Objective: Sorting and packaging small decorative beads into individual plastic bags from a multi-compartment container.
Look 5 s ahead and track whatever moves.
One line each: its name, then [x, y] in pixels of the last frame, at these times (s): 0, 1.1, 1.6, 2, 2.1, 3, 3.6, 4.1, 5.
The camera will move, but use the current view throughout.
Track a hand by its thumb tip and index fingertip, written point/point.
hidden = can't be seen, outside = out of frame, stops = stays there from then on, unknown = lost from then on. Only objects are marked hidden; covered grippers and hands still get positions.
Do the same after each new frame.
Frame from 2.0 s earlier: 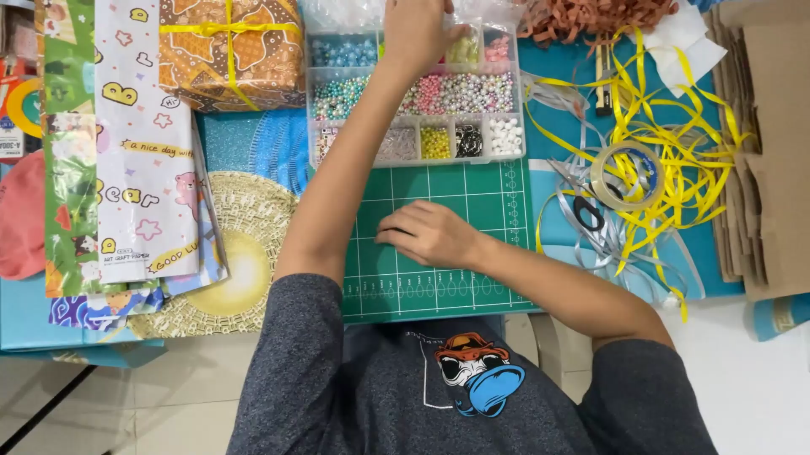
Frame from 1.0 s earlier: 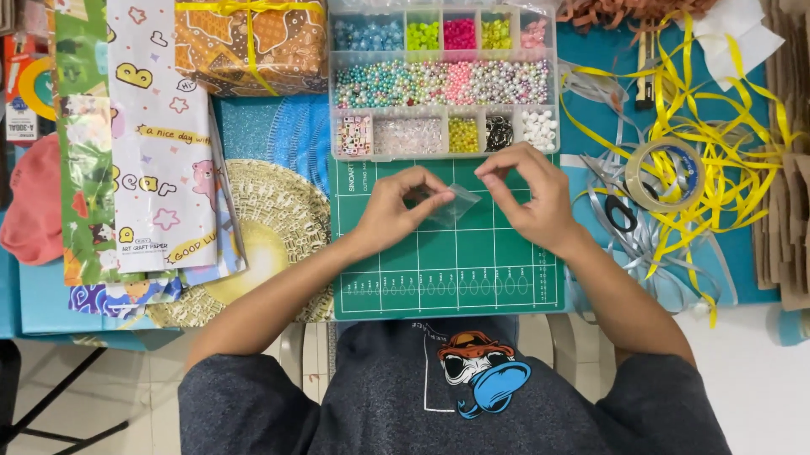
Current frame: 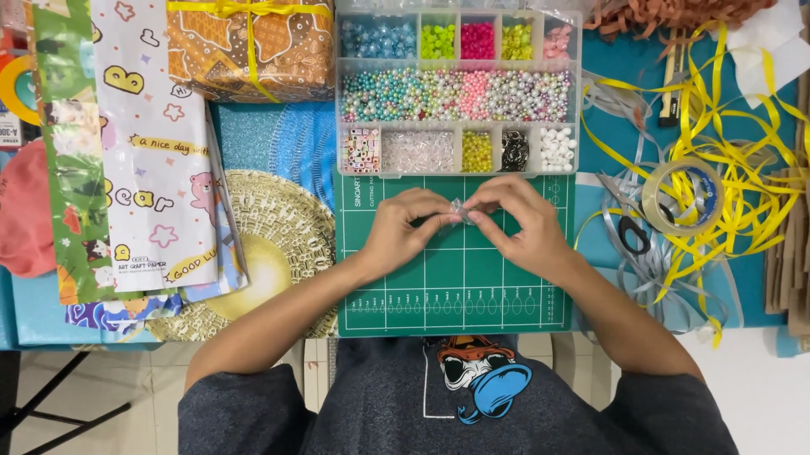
small clear plastic zip bag: [457, 211] [456, 231] [452, 235] [449, 237] [448, 238] [461, 230] [450, 218] [466, 209] [466, 211]
left hand: [460, 215]/[462, 213] [454, 217]/[477, 220] [453, 208]/[477, 210] [454, 207]/[479, 213] [454, 212]/[476, 216] [465, 254]/[476, 229] [468, 242]/[468, 210] [464, 185]/[490, 190] [467, 185]/[496, 188]
right hand: [470, 210]/[467, 203] [471, 216]/[462, 212] [470, 224]/[461, 219] [467, 228]/[458, 223] [467, 230]/[458, 227] [472, 231]/[462, 234] [461, 222]/[456, 213] [481, 191]/[477, 190] [572, 133]/[563, 129]

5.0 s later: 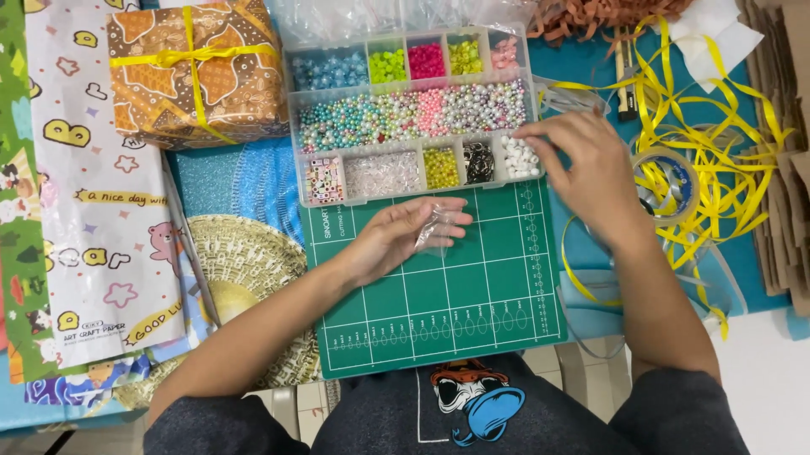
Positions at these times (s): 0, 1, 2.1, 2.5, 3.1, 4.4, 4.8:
left hand: [430, 204]/[463, 203] [427, 204]/[463, 203] [442, 209]/[472, 209] [443, 210]/[473, 208] [445, 213]/[473, 210] [442, 207]/[474, 205] [443, 207]/[475, 205]
right hand: [528, 138]/[518, 136] [506, 165]/[511, 151] [518, 146]/[510, 139] [506, 164]/[505, 154] [472, 204]/[454, 193] [516, 164]/[516, 157] [502, 185]/[507, 161]

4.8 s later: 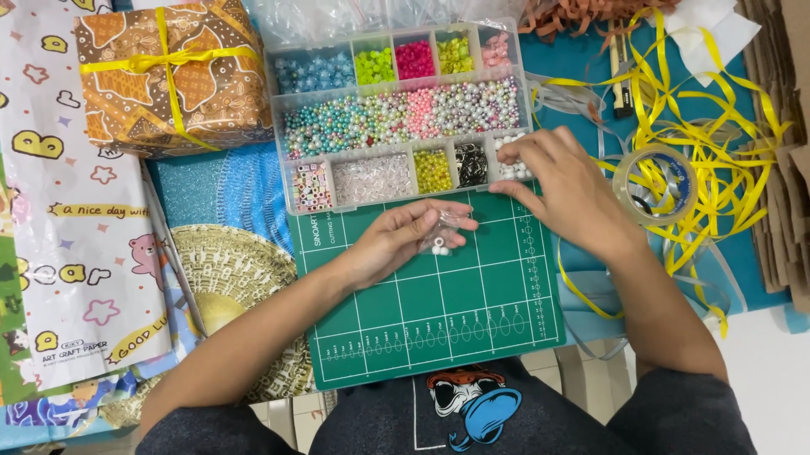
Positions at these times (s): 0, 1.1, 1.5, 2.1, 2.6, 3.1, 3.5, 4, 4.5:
right hand: [496, 186]/[501, 161] [504, 166]/[507, 158] [521, 187]/[504, 167] [531, 180]/[519, 166] [519, 152]/[510, 142] [471, 208]/[447, 211] [464, 213]/[443, 203] [466, 214]/[443, 201] [479, 199]/[484, 198]

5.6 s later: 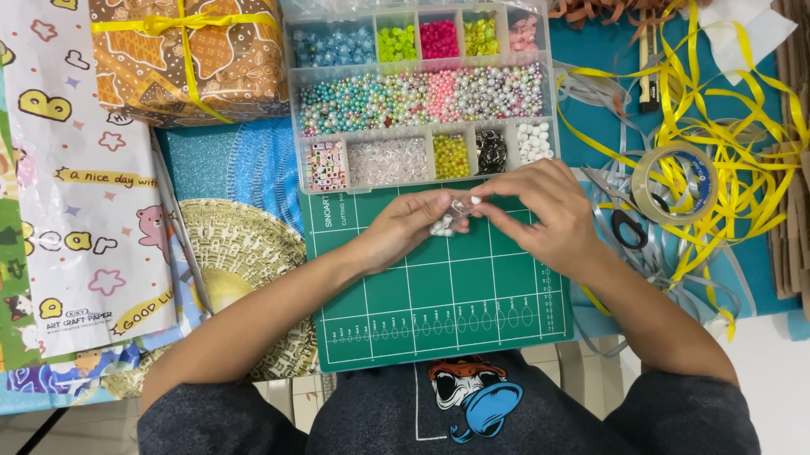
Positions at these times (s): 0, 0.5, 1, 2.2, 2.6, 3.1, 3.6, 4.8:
small clear plastic zip bag: [448, 217] [448, 219] [451, 215] [452, 218] [453, 223] [455, 222] [456, 224] [464, 221]
left hand: [447, 195]/[475, 196] [444, 196]/[473, 195] [445, 185]/[480, 187] [449, 192]/[481, 195] [454, 199]/[474, 200] [459, 199]/[477, 201] [457, 204]/[475, 202] [467, 225]/[495, 215]
right hand: [481, 200]/[477, 192] [478, 200]/[470, 196] [534, 168]/[532, 156] [531, 154]/[527, 141] [489, 199]/[469, 195] [488, 199]/[478, 191] [479, 206]/[469, 197] [477, 205]/[476, 201]

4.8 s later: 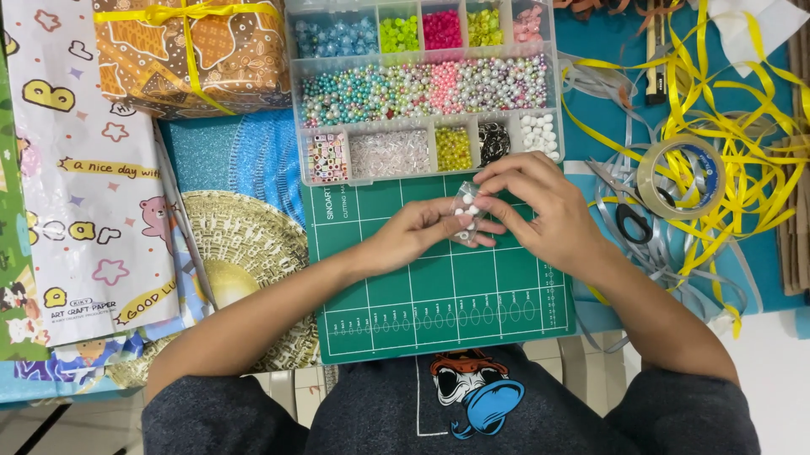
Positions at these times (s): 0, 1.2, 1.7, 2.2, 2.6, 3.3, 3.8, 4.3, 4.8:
small clear plastic zip bag: [466, 214] [458, 219] [459, 214] [459, 215] [459, 215] [460, 214] [457, 214] [451, 205] [449, 204]
left hand: [469, 217]/[497, 208] [457, 195]/[487, 203] [454, 193]/[491, 196] [455, 196]/[490, 198] [456, 194]/[492, 198] [455, 194]/[491, 197] [453, 194]/[489, 196] [440, 176]/[477, 184] [438, 177]/[475, 182]
right hand: [479, 197]/[478, 193] [476, 207]/[475, 193] [542, 177]/[528, 151] [530, 175]/[528, 145] [521, 177]/[530, 149] [552, 169]/[543, 157] [558, 164]/[552, 158] [489, 228]/[487, 230] [465, 290]/[462, 294]

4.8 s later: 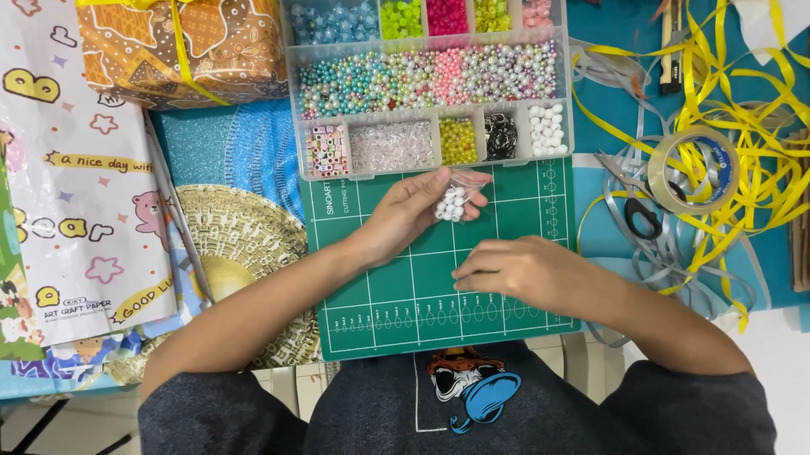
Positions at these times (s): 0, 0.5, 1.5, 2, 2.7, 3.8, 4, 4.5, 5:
small clear plastic zip bag: [456, 198] [459, 202] [466, 210] [483, 200] [536, 217] [524, 235] stops
small clear plastic zip bag: hidden hidden hidden hidden hidden hidden hidden [467, 179] [471, 205]
left hand: [444, 170]/[483, 175] [454, 180]/[487, 181] [466, 190]/[492, 183] [479, 222]/[500, 203] [478, 219]/[491, 190] [469, 219]/[489, 205] [471, 222]/[490, 209] [468, 216]/[448, 146] [484, 235]/[479, 175]
right hand: [471, 287]/[467, 291] [498, 219]/[492, 220] [486, 198]/[483, 192] [497, 193]/[495, 187] [541, 202]/[538, 179] outside outside [468, 206]/[469, 138] [473, 225]/[502, 164]

